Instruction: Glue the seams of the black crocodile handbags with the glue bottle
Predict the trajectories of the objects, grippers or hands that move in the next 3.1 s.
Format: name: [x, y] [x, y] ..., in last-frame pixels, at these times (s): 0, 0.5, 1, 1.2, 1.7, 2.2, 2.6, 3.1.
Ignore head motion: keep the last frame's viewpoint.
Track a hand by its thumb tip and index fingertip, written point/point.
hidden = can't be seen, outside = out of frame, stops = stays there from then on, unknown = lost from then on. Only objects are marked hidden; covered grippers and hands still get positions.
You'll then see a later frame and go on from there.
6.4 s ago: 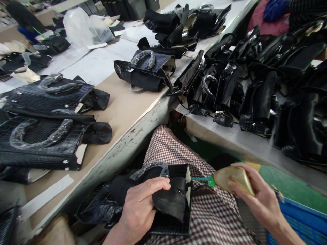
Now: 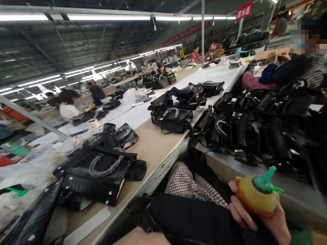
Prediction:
yellow glue bottle with green nozzle: [257, 195] [261, 201] [213, 173] [209, 174] [273, 202] outside outside outside
black crocodile handbag: hidden [206, 226] [176, 204] [179, 202] [198, 186] [214, 201] [210, 196] [215, 198]
right hand: [269, 188]/[238, 180] [274, 190]/[244, 190] [218, 166]/[207, 176] [217, 168]/[205, 172] unknown

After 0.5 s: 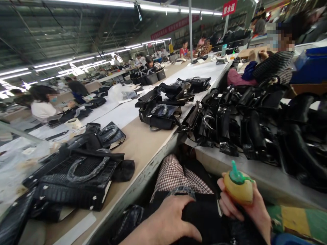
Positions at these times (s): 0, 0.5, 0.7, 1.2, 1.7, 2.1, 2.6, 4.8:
yellow glue bottle with green nozzle: [239, 189] [198, 167] [194, 169] [249, 188] outside [302, 202] [306, 200] [301, 214]
black crocodile handbag: [192, 218] [161, 202] [166, 199] [184, 182] [199, 193] [197, 188] [202, 190] hidden
left hand: [207, 244]/[197, 215] [201, 214]/[208, 202] [190, 208]/[194, 207] [193, 160]/[195, 163] [219, 174]/[219, 175] [212, 164]/[210, 168] [218, 172]/[218, 174] unknown
right hand: [249, 178]/[225, 180] [202, 161]/[192, 171] [201, 162]/[191, 167] unknown

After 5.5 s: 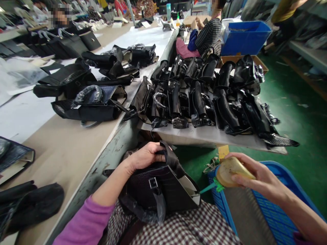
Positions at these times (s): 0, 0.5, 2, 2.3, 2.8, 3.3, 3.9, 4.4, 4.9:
yellow glue bottle with green nozzle: [232, 173] [236, 179] [235, 180] [237, 182] [235, 175] [238, 176] [234, 180] [236, 192] [237, 196]
black crocodile handbag: [156, 187] [152, 198] [149, 200] [149, 197] [147, 196] [146, 197] [142, 198] [143, 204] [143, 203]
left hand: [171, 160]/[173, 158] [168, 176]/[176, 179] [172, 200]/[184, 199] [172, 200]/[183, 198] [169, 199]/[179, 195] [166, 200]/[175, 195] [162, 200]/[171, 194] [159, 195]/[170, 191] [159, 195]/[170, 191]
right hand: [231, 174]/[226, 159] [234, 178]/[230, 168] [232, 180]/[231, 168] [234, 180]/[233, 169] [231, 174]/[234, 164] [234, 175]/[232, 167] [230, 181]/[229, 166] [233, 190]/[228, 174] [234, 198]/[230, 179]

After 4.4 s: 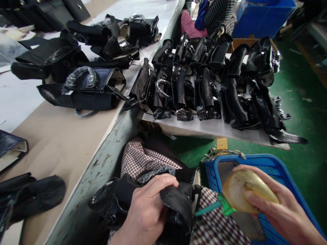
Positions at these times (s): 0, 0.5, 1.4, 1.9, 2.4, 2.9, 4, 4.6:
yellow glue bottle with green nozzle: [246, 191] [245, 194] [244, 185] [248, 184] [253, 189] [276, 176] [232, 157] [196, 136]
black crocodile handbag: [151, 203] [150, 202] [150, 200] [149, 200] [150, 201] [149, 171] [160, 188] [130, 188]
left hand: [166, 193]/[179, 190] [166, 192]/[179, 190] [168, 190]/[181, 190] [168, 192]/[181, 190] [168, 185]/[179, 182] [157, 133]/[158, 139] [152, 200]/[132, 186] [171, 190]/[185, 185]
right hand: [244, 190]/[237, 172] [244, 196]/[237, 175] [240, 187]/[242, 170] [245, 182]/[244, 170] [253, 185]/[245, 171] [287, 175]/[257, 161] [239, 154]/[214, 147] [206, 130]/[188, 135]

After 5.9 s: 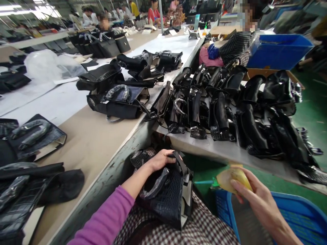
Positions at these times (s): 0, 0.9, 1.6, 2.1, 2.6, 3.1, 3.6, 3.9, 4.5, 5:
yellow glue bottle with green nozzle: [232, 180] [228, 189] [228, 184] [228, 192] [228, 194] [229, 198] [233, 215] [234, 217] [239, 221] [238, 223]
right hand: [233, 180]/[232, 171] [226, 188]/[227, 178] [226, 183]/[229, 175] [226, 192]/[228, 181] [226, 194]/[227, 183] [228, 197]/[228, 186] [231, 212]/[231, 201] [231, 213]/[232, 202] [236, 216]/[237, 206] [237, 216]/[234, 208]

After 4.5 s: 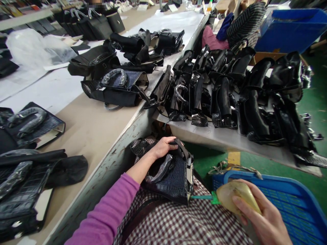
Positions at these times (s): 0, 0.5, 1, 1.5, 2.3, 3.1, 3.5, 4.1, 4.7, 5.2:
yellow glue bottle with green nozzle: [236, 198] [236, 199] [277, 188] [262, 180] [235, 156] [241, 151] [240, 157] [246, 167] [245, 167] [241, 163]
black crocodile handbag: [165, 172] [165, 171] [172, 142] [164, 164] [166, 164] stops
left hand: [182, 148]/[182, 147] [183, 147]/[182, 146] [166, 133]/[170, 127] [174, 161]/[182, 162] [177, 170]/[183, 173] [180, 169]/[185, 173] [180, 177]/[186, 178] [178, 176]/[184, 176] stops
right hand: [234, 194]/[234, 186] [235, 194]/[232, 188] [281, 183]/[275, 177] [263, 177]/[259, 171] [233, 157]/[238, 149] [239, 151]/[242, 142] [238, 156]/[241, 149] [244, 163]/[242, 158] [243, 164]/[244, 160] [240, 161]/[243, 156]

